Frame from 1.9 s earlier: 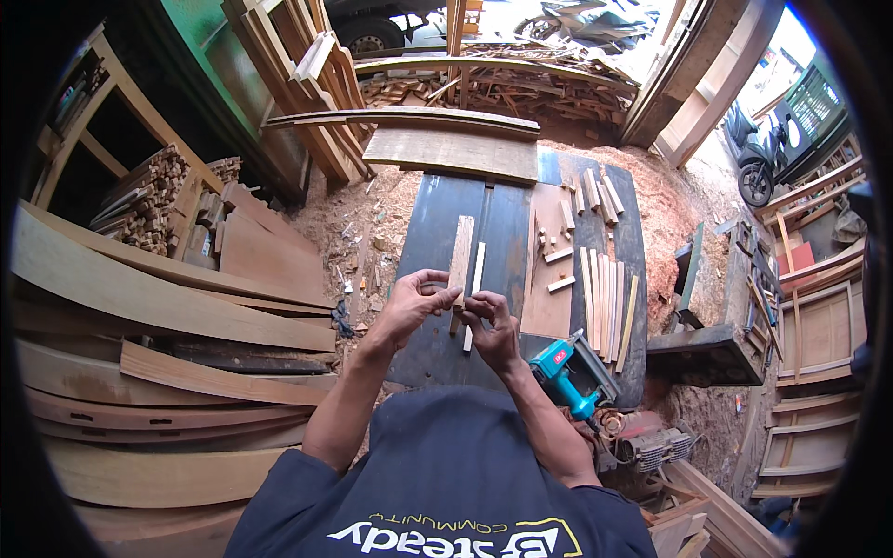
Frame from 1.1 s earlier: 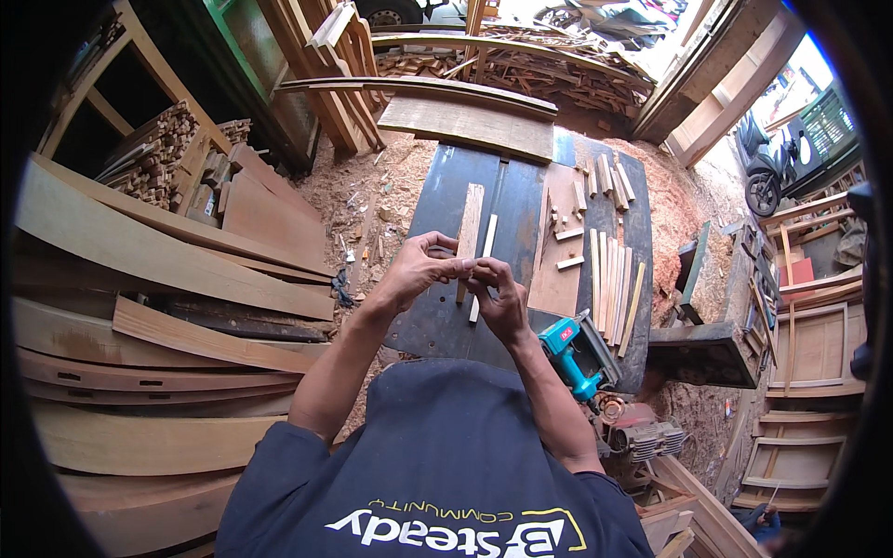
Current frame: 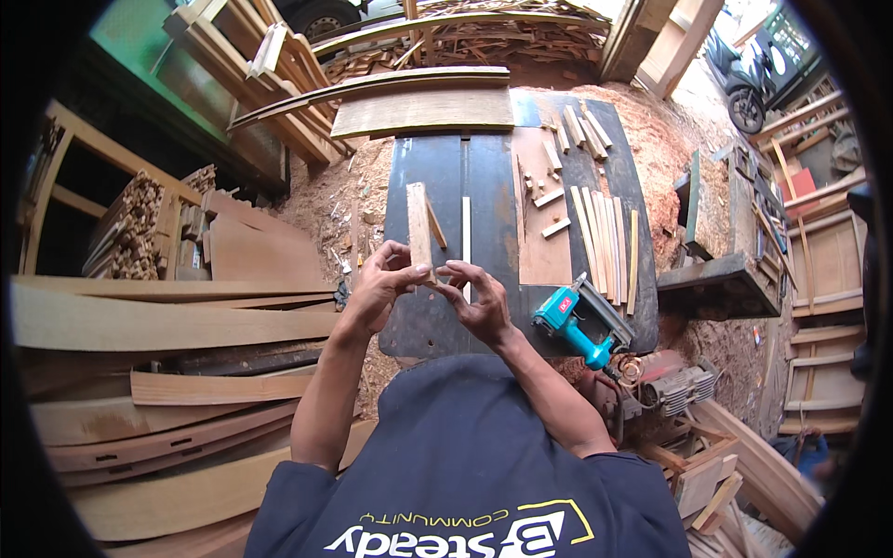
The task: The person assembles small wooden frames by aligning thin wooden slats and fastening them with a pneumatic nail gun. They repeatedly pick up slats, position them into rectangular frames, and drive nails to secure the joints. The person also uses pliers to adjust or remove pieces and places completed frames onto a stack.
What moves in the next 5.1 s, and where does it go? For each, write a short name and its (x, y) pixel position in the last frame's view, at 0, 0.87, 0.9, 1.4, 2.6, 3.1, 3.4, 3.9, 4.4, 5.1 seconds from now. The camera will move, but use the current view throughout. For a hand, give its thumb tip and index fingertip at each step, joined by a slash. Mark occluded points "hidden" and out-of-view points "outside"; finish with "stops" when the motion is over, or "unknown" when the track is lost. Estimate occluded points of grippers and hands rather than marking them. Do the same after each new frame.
wooden frame (crossbar with slats): (421, 234) (428, 236) (428, 236) (432, 235) (438, 230) stops
teal pneumatic nail gun: (579, 322) (575, 316) (575, 314) (546, 277) (467, 231) (460, 224) (457, 237) (460, 240) (463, 235) (476, 224)
left hand: (424, 263)/(412, 255) (431, 267)/(417, 262) (432, 268)/(418, 262) (442, 261)/(427, 255) stops
right hand: (439, 289)/(448, 263) (568, 344)/(587, 307) (569, 343)/(586, 306) (558, 314)/(551, 293) (490, 272)/(493, 250) (470, 269)/(490, 246) (470, 276)/(493, 259) (476, 277)/(499, 261) (475, 272)/(496, 256) (487, 270)/(498, 246)

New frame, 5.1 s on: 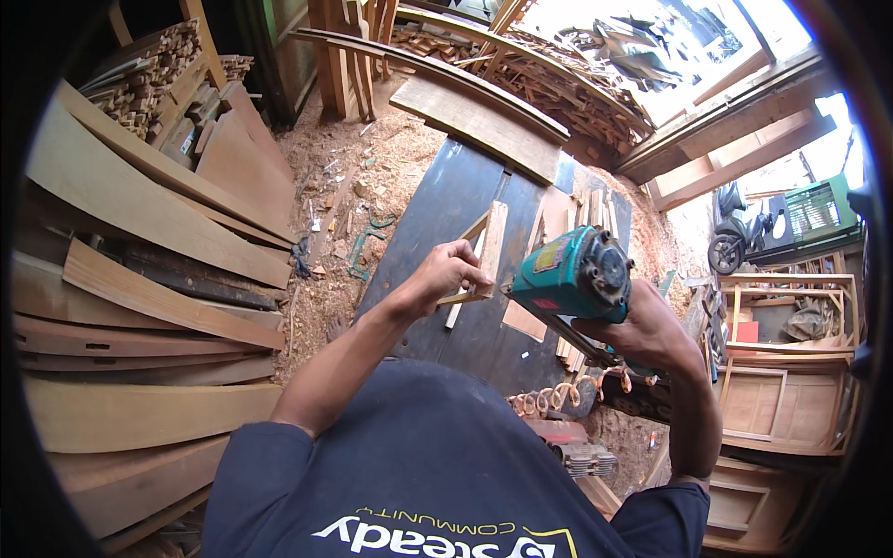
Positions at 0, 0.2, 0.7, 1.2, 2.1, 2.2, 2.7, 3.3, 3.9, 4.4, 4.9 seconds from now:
wooden frame (crossbar with slats): (490, 251) (474, 246) (421, 229) (456, 228) (466, 255) (466, 255) (469, 255) (466, 154) (463, 180) (474, 228) (419, 196)
teal pneumatic nail gun: (575, 279) (604, 285) (602, 319) (624, 305) (579, 233) (576, 233) (592, 230) (543, 359) (540, 360) (558, 362) (558, 362)
thin pale wooden slat: (455, 311) (455, 311) (455, 311) (455, 311) (455, 311) (455, 311) (455, 311) (455, 311) (455, 311) (455, 311) (475, 262)
left hand: (485, 279)/(474, 267) (474, 281)/(464, 260) (418, 238)/(407, 220) (449, 229)/(447, 206) (456, 259)/(454, 245) (455, 260)/(455, 246) (457, 261)/(454, 245) (389, 111)/(401, 107) (415, 221)/(420, 219) (430, 280)/(434, 270) (383, 190)/(373, 173)
right hand: (575, 320)/(574, 302) (599, 323)/(599, 306) (583, 352)/(591, 341) (603, 338)/(608, 329) (563, 264)/(569, 263) (562, 265)/(569, 264) (571, 267)/(577, 261) (528, 380)/(544, 354) (510, 375)/(529, 357) (494, 241)/(499, 236) (450, 323)/(444, 313)

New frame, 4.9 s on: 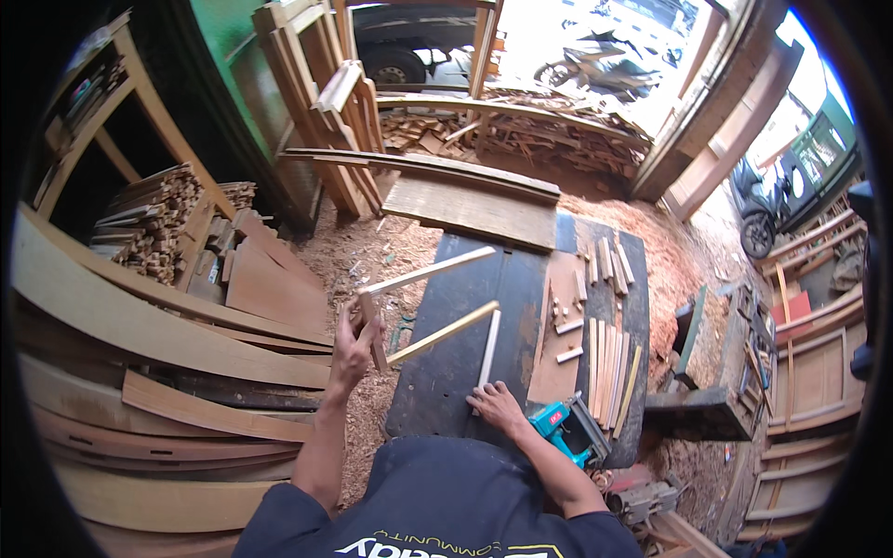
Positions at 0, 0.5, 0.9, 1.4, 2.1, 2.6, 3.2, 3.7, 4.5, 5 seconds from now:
wooden frame (crossbar with slats): (412, 314) (450, 279) (471, 303) (472, 289) (474, 293) (478, 300) (475, 305) stops
thin pale wooden slat: (490, 350) (490, 334) (464, 338) (461, 323) stops
left hand: (377, 317)/(369, 301) (456, 273)/(454, 255) (483, 309)/(489, 287) (473, 300)/(482, 274) (459, 303)/(477, 279) (462, 309)/(480, 287) stops
right hand: (478, 409)/(472, 400) (489, 341)/(484, 334) (470, 315)/(466, 306) (468, 301)/(464, 293) (475, 303)/(469, 296) (475, 309)/(469, 299) (476, 314)/(470, 306) (475, 313)/(469, 305) (554, 428)/(564, 419) (547, 419)/(571, 404)

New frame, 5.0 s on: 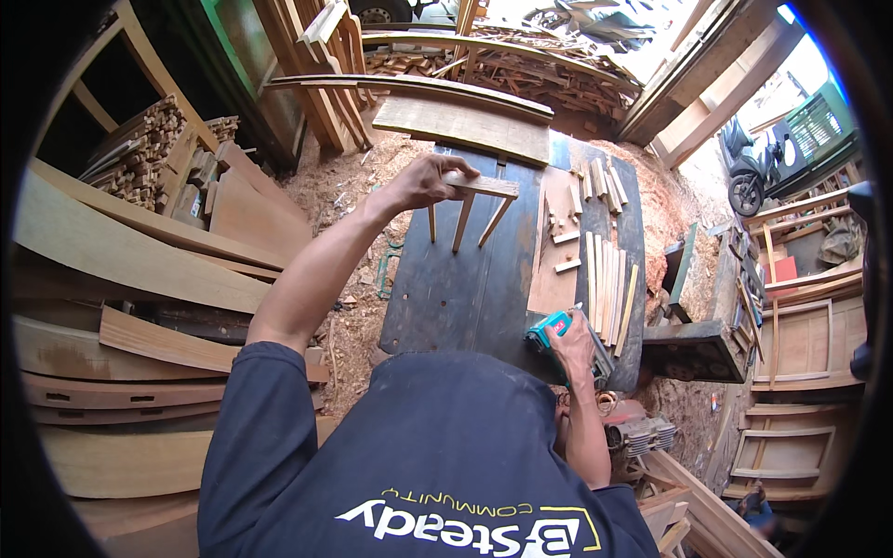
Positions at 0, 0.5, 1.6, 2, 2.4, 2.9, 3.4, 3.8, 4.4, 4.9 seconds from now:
wooden frame (crossbar with slats): (473, 195) (474, 201) (476, 199) (475, 203) (471, 204) (464, 202) (464, 203) (474, 201) (479, 185) (476, 165)
teal pneumatic nail gun: (561, 338) (565, 339) (542, 283) (557, 269) (552, 186) (509, 154) (508, 155) (536, 159) (546, 324) (544, 339)
thin pale wooden slat: (462, 223) (462, 225) (463, 225) (463, 227) (463, 228) (463, 226) (463, 227) (463, 226) (467, 207) (495, 180)
left hand: (468, 201)/(478, 177) (469, 205)/(480, 183) (469, 206)/(477, 186) (468, 210)/(476, 189) (468, 210)/(475, 191) (473, 211)/(476, 192) (475, 211)/(474, 195) (469, 207)/(479, 185) (487, 164)/(479, 152) (432, 122)/(436, 134)
right hand: (550, 329)/(573, 314) (553, 359)/(571, 333) (550, 306)/(558, 296) (554, 286)/(564, 287) (558, 221)/(566, 226) (528, 191)/(546, 197) (527, 190)/(545, 195) (547, 199)/(556, 200) (548, 344)/(556, 323) (526, 367)/(541, 336)

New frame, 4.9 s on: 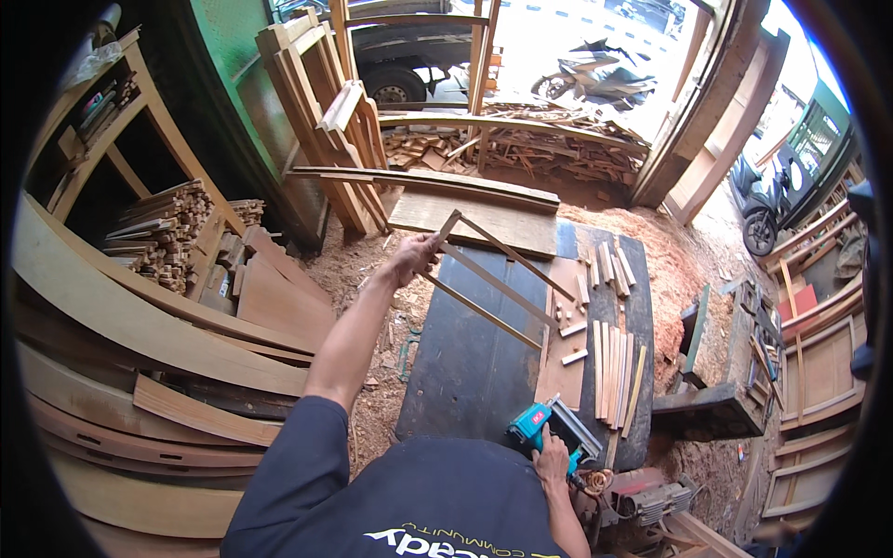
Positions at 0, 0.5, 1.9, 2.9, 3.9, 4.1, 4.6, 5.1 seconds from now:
wooden frame (crossbar with slats): (481, 272) (492, 273) (483, 358) stops
thin pale wooden slat: (500, 286) (506, 276) (480, 366) (489, 352) stops
short flat wooden bar: hidden hidden hidden (538, 325) (497, 335) (497, 333) (558, 319) (525, 361)
left hand: (439, 234)/(443, 244) (414, 266)/(424, 270) (455, 361)/(454, 339) (463, 356)/(454, 315) (466, 339)/(472, 310) (464, 340)/(470, 303) (464, 347)/(465, 315) (454, 364)/(448, 333)
right hand: (534, 452)/(548, 424) (533, 443)/(554, 421) (555, 358)/(557, 342) (574, 341)/(564, 335) (529, 356)/(535, 327) (525, 357)/(531, 330) (570, 348)/(579, 334) (542, 377)/(548, 365)

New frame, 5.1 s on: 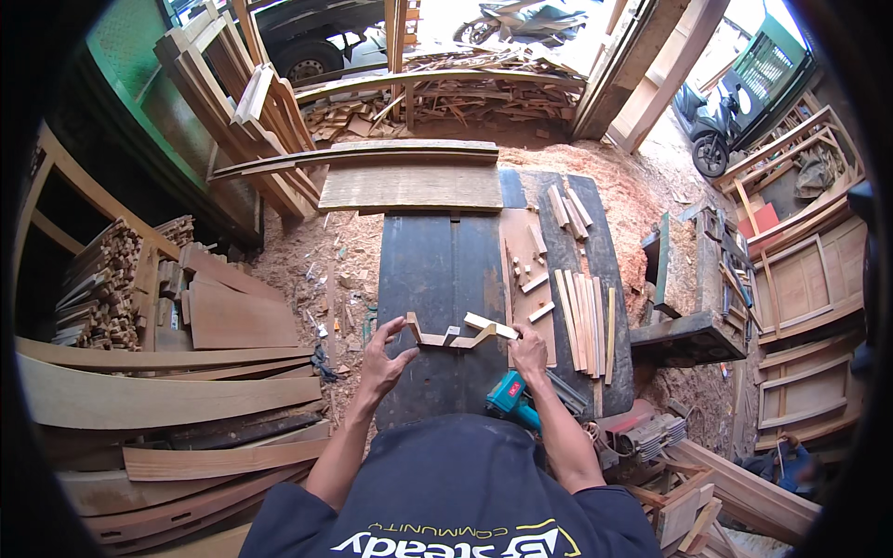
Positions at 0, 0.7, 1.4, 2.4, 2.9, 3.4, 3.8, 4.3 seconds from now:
left hand: (417, 351)/(403, 319) (425, 396)/(423, 383) (440, 383)/(435, 363) (400, 472)/(400, 470) (422, 522)/(422, 517) (411, 490)/(409, 489) (392, 415)/(386, 409) (428, 362)/(415, 350)
right hand: (512, 339)/(515, 326) (536, 326)/(535, 315) (527, 323)/(525, 310) (422, 507)/(413, 511) (440, 500)/(417, 501) (450, 495)/(434, 491) (502, 428)/(498, 416) (455, 347)/(454, 326)

